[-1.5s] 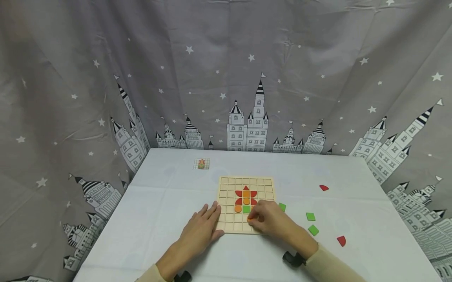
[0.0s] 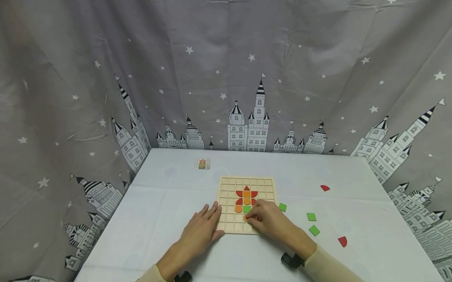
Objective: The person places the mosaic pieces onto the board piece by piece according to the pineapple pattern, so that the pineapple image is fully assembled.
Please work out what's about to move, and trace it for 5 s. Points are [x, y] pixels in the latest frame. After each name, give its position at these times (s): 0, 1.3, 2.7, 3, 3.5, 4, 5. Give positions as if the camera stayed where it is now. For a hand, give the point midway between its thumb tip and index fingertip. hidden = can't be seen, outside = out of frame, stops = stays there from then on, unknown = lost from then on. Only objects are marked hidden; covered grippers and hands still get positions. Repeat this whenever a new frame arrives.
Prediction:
green square mosaic piece: [282, 207] [282, 207] [279, 209] [273, 214] [261, 219] [256, 219] [256, 218]
right hand: [238, 219] [271, 208] [269, 209] [264, 214] [252, 220] stops

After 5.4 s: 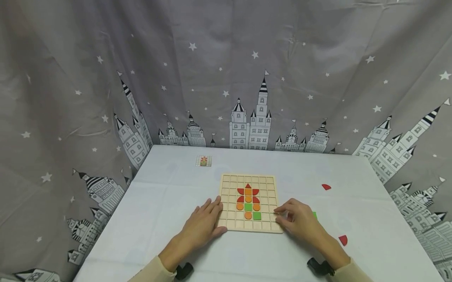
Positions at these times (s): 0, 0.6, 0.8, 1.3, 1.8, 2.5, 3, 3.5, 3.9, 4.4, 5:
green square mosaic piece: [314, 215] [314, 215] [314, 215] [312, 215] [307, 212] [287, 209] [266, 212] [248, 215] [241, 216] stops
right hand: [267, 215] [294, 215] [298, 215] [298, 215] [294, 212] [275, 209] [254, 213] [239, 216] [232, 217] stops

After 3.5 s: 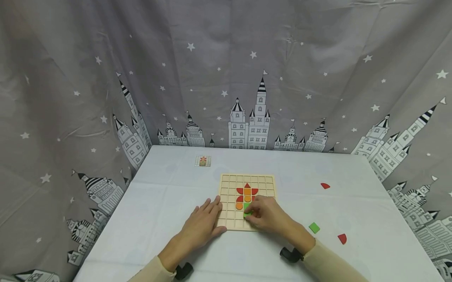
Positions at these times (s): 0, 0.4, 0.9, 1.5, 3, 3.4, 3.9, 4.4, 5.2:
green square mosaic piece: [247, 215] [240, 216] stops
green square mosaic piece: [314, 228] [314, 228] [314, 228] [314, 228] [314, 228] [314, 228] [315, 228] [307, 225] [274, 222]
right hand: [238, 215] [232, 216] [228, 217] [228, 217] [294, 229] [301, 231] [301, 231] [293, 226] [263, 224]

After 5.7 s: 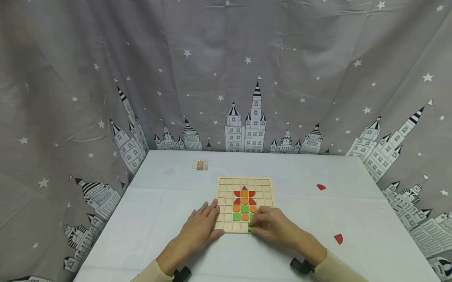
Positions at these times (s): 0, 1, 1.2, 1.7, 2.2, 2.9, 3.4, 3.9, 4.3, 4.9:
red quarter-circle mosaic piece: [321, 186] [321, 186] [321, 186] [321, 186] [321, 186] [321, 186] [319, 187] [318, 187] [315, 187] [301, 189]
right hand: [242, 229] [235, 228] [235, 228] [246, 218] [274, 199] [300, 187] [309, 187] [307, 189] [304, 190] [291, 190]

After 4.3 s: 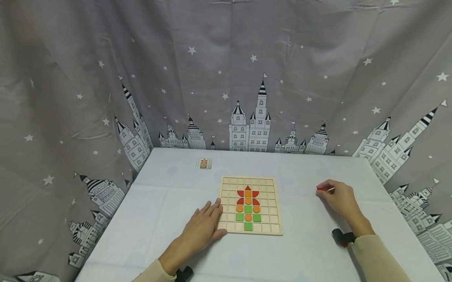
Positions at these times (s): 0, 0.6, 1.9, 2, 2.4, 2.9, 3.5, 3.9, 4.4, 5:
red quarter-circle mosaic piece: [321, 189] [306, 191] [263, 226] [262, 226] [259, 227] stops
red quarter-circle mosaic piece: [345, 245] [345, 245] [345, 245] [345, 245] [345, 245] [345, 245] [345, 245] [345, 245] [345, 241] [345, 236]
right hand: [308, 191] [295, 191] [254, 228] [253, 230] [251, 230] [246, 228] [249, 228] [274, 223] [316, 228] [331, 237]

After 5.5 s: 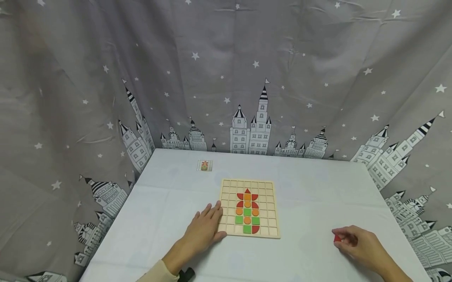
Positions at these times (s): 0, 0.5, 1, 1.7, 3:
red quarter-circle mosaic piece: [338, 238] [327, 231] [298, 224] [258, 222] [238, 229]
right hand: [325, 238] [313, 232] [286, 223] [247, 224] [228, 232]

